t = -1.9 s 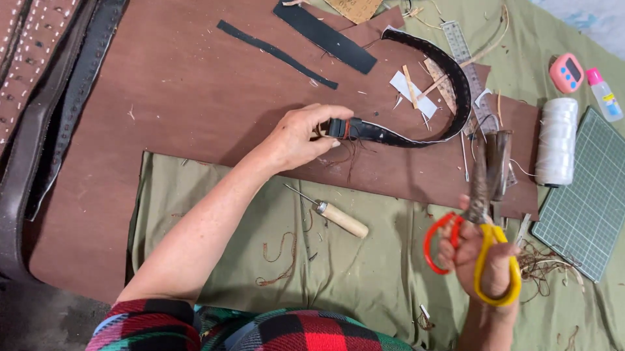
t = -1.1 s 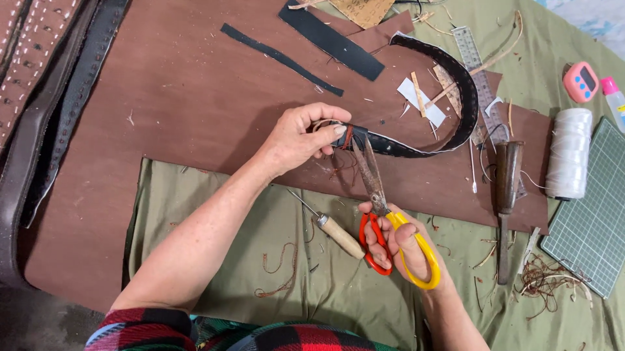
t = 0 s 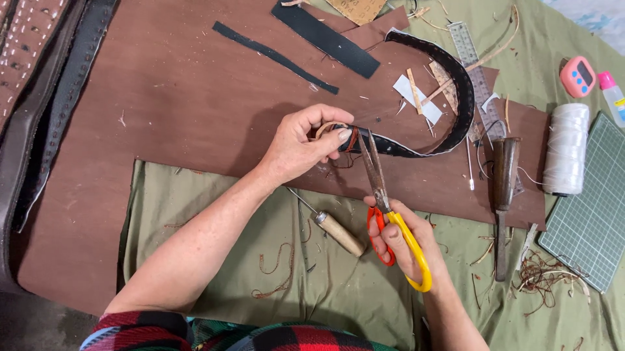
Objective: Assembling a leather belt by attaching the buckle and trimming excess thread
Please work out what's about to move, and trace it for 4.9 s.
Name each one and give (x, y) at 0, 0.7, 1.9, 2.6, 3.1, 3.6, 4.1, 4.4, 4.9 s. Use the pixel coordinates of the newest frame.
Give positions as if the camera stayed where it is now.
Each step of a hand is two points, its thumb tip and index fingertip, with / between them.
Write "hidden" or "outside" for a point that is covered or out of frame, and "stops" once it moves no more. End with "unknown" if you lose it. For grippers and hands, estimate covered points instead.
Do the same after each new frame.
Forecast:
scissors with red and yellow handles: (382, 201) (384, 197) (385, 200) (385, 200) (388, 195) (392, 197) (422, 196) (403, 201) (391, 190)
left hand: (346, 132)/(351, 124) (354, 147)/(353, 119) (353, 144)/(355, 119) (356, 147)/(358, 122) (352, 142)/(351, 115) (352, 138)/(348, 113) (347, 136)/(343, 112) stops
right hand: (388, 226)/(367, 198) (376, 224)/(376, 201) (371, 219)/(376, 205) (375, 221)/(376, 206) (382, 220)/(376, 203) (385, 224)/(378, 203) (402, 238)/(410, 187) (383, 236)/(397, 202) (395, 230)/(379, 195)

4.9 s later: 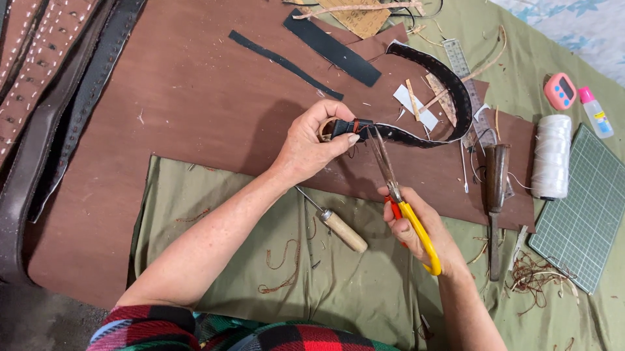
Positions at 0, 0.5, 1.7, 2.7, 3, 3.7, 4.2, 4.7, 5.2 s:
scissors with red and yellow handles: (394, 189) (393, 185) (387, 168) (385, 191) (381, 192) (379, 186) (378, 188) (384, 187) (380, 200)
left hand: (353, 136)/(352, 113) (353, 135)/(353, 114) (351, 133)/(342, 100) (335, 113)/(338, 99) (335, 111)/(338, 99) (338, 112)/(341, 101) stops
right hand: (398, 225)/(381, 194) (373, 218)/(398, 176) (366, 196)/(392, 163) (391, 216)/(370, 199) (388, 214)/(367, 205) (380, 212)/(367, 199) (375, 208)/(368, 198) (379, 205)/(372, 201) (387, 223)/(368, 214)

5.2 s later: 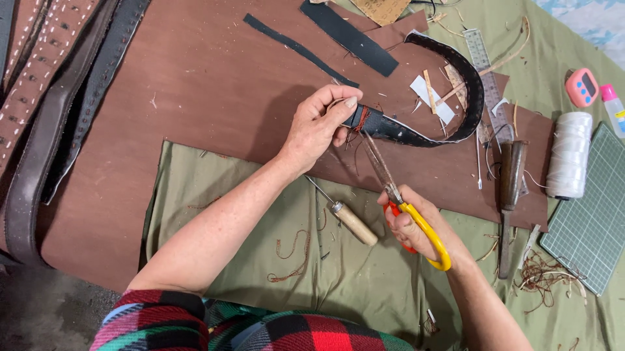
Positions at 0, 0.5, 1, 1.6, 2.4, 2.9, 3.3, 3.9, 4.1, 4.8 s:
scissors with red and yellow handles: (394, 193) (390, 192) (389, 188) (385, 185) (411, 192) (389, 194) (388, 190) (413, 204) (401, 200) (399, 193)
right hand: (400, 217)/(380, 207) (396, 211)/(378, 204) (402, 203)/(375, 200) (395, 196)/(371, 198) (432, 218)/(396, 202) (409, 213)/(376, 206) (395, 204)/(375, 205) (421, 236)/(404, 227) (409, 232)/(398, 222) (424, 214)/(387, 210)

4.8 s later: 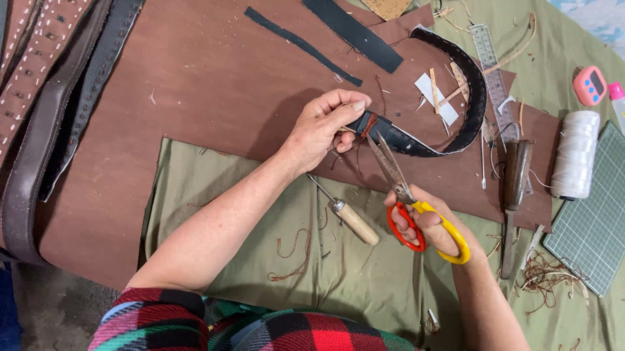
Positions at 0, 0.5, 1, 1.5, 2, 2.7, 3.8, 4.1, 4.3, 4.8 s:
scissors with red and yellow handles: (402, 193) (404, 189) (400, 189) (401, 190) (430, 227) stops
black leather belt with wooden buckle: (466, 137) (467, 138) (464, 140) (464, 141) (462, 140) (501, 122) (566, 40) (576, 41) (596, 34) (583, 36)
left hand: (362, 107)/(367, 99) (364, 108)/(369, 101) (368, 114)/(372, 108) (369, 114)/(374, 109) (355, 99)/(361, 100) (352, 72)/(365, 64) outside outside outside outside
right hand: (429, 215)/(390, 209) (442, 209)/(385, 193) (424, 208)/(385, 202) (404, 205)/(390, 204) (440, 252)/(433, 218) (385, 110)/(394, 78) (479, 72)/(462, 58) (485, 66)/(467, 65) (481, 65)/(465, 60) (473, 64)/(461, 54)

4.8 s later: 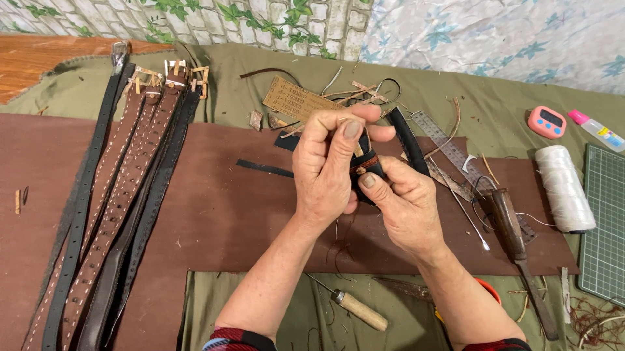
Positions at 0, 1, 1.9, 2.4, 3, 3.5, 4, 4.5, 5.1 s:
black leather belt with wooden buckle: (412, 149) (383, 172) (378, 168) (380, 162) (377, 158) (413, 213) (408, 214) (399, 209) (399, 210)
left hand: (353, 120)/(363, 122) (354, 132)/(399, 111) (358, 134)/(391, 123) (368, 150)/(389, 105) (379, 139)/(393, 110) (397, 144)/(428, 157) (404, 144)/(424, 181) (396, 140)/(418, 157) (402, 140)/(427, 150)
right hand: (365, 175)/(355, 170) (372, 171)/(361, 160) (387, 169)/(385, 145) (379, 168)/(370, 156) (378, 158)/(367, 155) (442, 147)/(451, 122) (423, 160)/(426, 155) (406, 150)/(411, 150) (416, 140)/(419, 146)

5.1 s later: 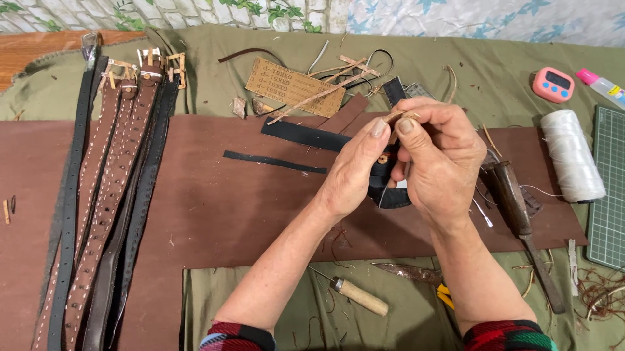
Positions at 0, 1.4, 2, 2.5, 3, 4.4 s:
black leather belt with wooden buckle: (389, 197) (375, 158) (379, 161) (373, 166) (369, 150) (396, 126)
left hand: (386, 122)/(417, 129) (345, 111)/(357, 90) (342, 112)/(356, 89) (327, 107)/(347, 78) (344, 106)/(343, 74) (298, 67)/(312, 30)
right hand: (403, 119)/(408, 125) (355, 132)/(359, 129) (362, 133)/(362, 131) (377, 129)/(372, 117) (362, 138)/(355, 130) (387, 136)/(387, 114)

